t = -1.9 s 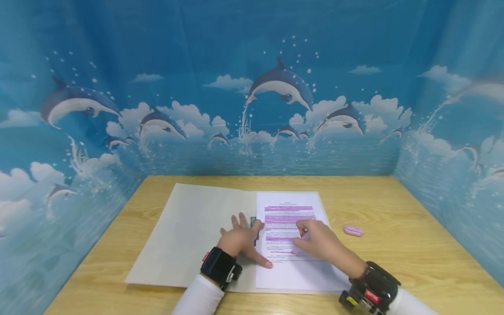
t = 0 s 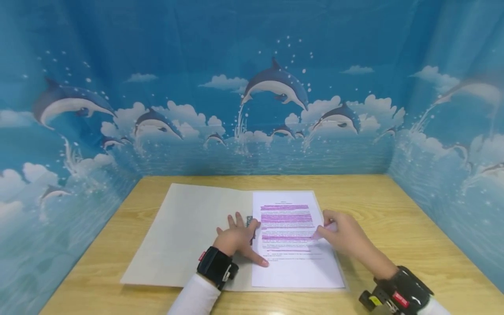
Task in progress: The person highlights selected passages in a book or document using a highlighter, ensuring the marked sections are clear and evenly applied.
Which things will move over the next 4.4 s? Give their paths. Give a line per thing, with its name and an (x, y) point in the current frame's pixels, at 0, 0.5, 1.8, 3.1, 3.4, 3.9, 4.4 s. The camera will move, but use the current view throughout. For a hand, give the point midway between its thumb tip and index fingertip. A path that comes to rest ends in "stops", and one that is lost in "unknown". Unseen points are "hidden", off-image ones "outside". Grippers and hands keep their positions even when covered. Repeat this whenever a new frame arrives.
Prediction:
pink highlighter: (330, 228) (342, 231) (375, 212) (301, 203) (296, 206) (291, 206) (290, 214)
left hand: (261, 241) (261, 242) (351, 232) (280, 209) (280, 211) (276, 209) (275, 213)
right hand: (322, 231) (338, 229) (378, 207) (302, 201) (297, 207) (293, 207) (297, 216)

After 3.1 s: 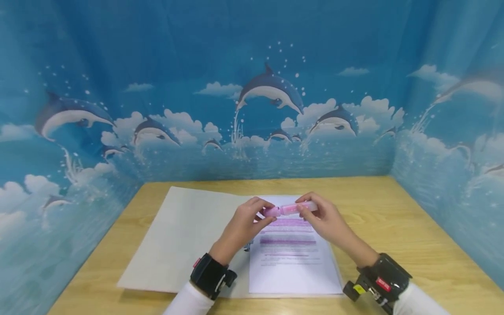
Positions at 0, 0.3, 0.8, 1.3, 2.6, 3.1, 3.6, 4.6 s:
pink highlighter: (295, 208) (290, 211) (285, 212) (285, 219) hidden (343, 221) stops
pink highlighter cap: (271, 212) (273, 213) (271, 212) (272, 217) (341, 214) stops
left hand: (275, 214) (274, 216) (270, 215) (270, 218) (197, 210) (143, 251) (180, 205) unknown
right hand: (296, 206) (291, 213) (287, 212) (292, 222) (323, 233) (317, 250) (316, 250) unknown

